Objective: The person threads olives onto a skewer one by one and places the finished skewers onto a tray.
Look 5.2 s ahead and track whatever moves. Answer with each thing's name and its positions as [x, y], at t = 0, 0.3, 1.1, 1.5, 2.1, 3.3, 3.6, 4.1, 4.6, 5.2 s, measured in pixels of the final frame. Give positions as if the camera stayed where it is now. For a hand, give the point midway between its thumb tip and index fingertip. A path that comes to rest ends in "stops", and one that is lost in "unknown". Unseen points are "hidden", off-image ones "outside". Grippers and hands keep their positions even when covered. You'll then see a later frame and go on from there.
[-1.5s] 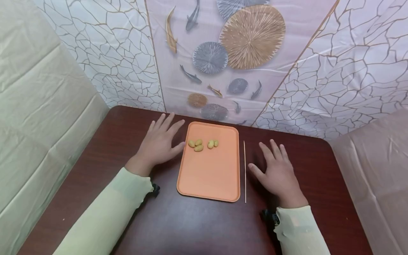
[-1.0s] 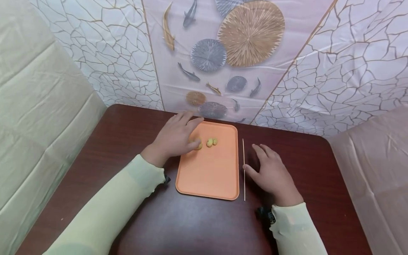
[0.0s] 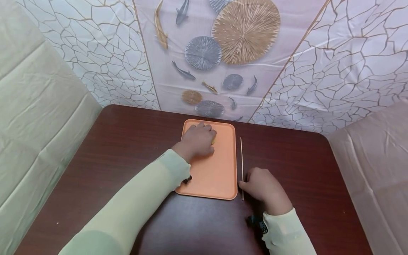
thin wooden skewer: [242, 169] [243, 168] [246, 164] [244, 151] [228, 158] [226, 159] [225, 158] stops
green olive: [212, 141] [213, 141] [216, 136] [210, 139] [197, 139] [197, 140] [197, 140] [197, 140] [203, 145] [217, 154]
left hand: [215, 142] [214, 144] [221, 136] [214, 139] [202, 140] [203, 139] [202, 139] [203, 140] [209, 145] [222, 155]
right hand: [247, 184] [248, 185] [253, 183] [257, 173] [253, 172] [249, 173] [248, 174] [244, 175] [243, 175] [240, 173]

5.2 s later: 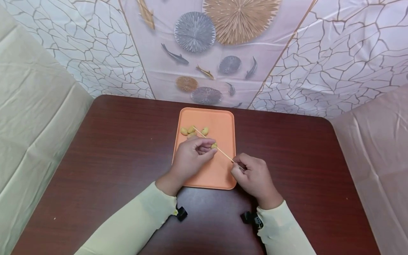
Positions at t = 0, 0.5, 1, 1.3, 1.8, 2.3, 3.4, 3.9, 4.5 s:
thin wooden skewer: [220, 150] [219, 150] [218, 150] [218, 150] [226, 143] [234, 139] [235, 140] [230, 140] [224, 145]
green olive: [214, 146] [223, 154] [227, 159] [228, 159] [236, 153] [244, 150] [244, 150] [242, 152] [239, 156]
green olive: [205, 131] [205, 131] [205, 131] [205, 131] [205, 131] [207, 131] hidden [202, 124] [194, 124]
left hand: [220, 146] [229, 154] [233, 159] [233, 159] [230, 150] [212, 131] [212, 129] [208, 123] [200, 124]
right hand: [239, 165] [237, 165] [236, 165] [236, 164] [244, 159] [251, 156] [251, 157] [250, 158] [247, 161]

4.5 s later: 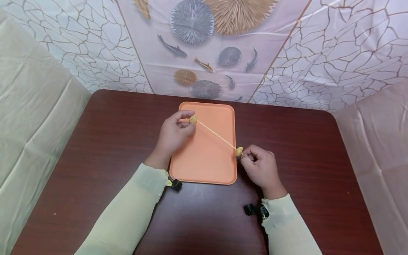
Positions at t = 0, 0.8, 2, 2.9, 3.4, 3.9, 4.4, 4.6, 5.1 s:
green olive: [193, 120] [193, 121] [196, 125] [210, 134] [219, 142] [223, 146] [225, 147] [225, 147] [233, 141]
left hand: [199, 119] [199, 121] [201, 125] [215, 135] [224, 142] [229, 147] [230, 148] [231, 148] [222, 137]

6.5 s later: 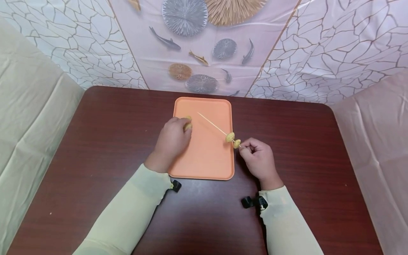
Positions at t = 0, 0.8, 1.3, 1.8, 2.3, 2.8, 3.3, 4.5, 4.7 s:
green olive: [189, 126] [189, 116] [189, 115] [189, 116] [191, 118] [194, 121] [197, 123] [208, 131] [210, 133]
left hand: [195, 123] [194, 115] [194, 115] [194, 116] [196, 118] [199, 122] [203, 123] [214, 131] [216, 133]

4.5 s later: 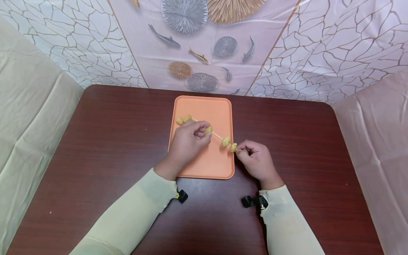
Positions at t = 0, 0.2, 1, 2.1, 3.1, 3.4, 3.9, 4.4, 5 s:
green olive: [208, 130] [210, 132] [216, 137] [222, 132] [222, 132] [221, 135] stops
left hand: [214, 130] [216, 132] [222, 138] [198, 116] stops

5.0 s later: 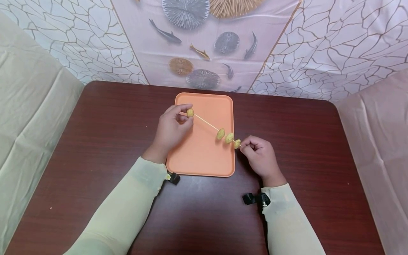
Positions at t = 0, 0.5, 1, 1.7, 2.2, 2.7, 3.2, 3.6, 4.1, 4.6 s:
green olive: [190, 113] [190, 113] [193, 114] [198, 118] [201, 120] [205, 123] [208, 126] [211, 127] stops
left hand: [196, 113] [196, 112] [199, 114] [203, 118] [206, 120] [210, 123] [213, 126] [217, 128] stops

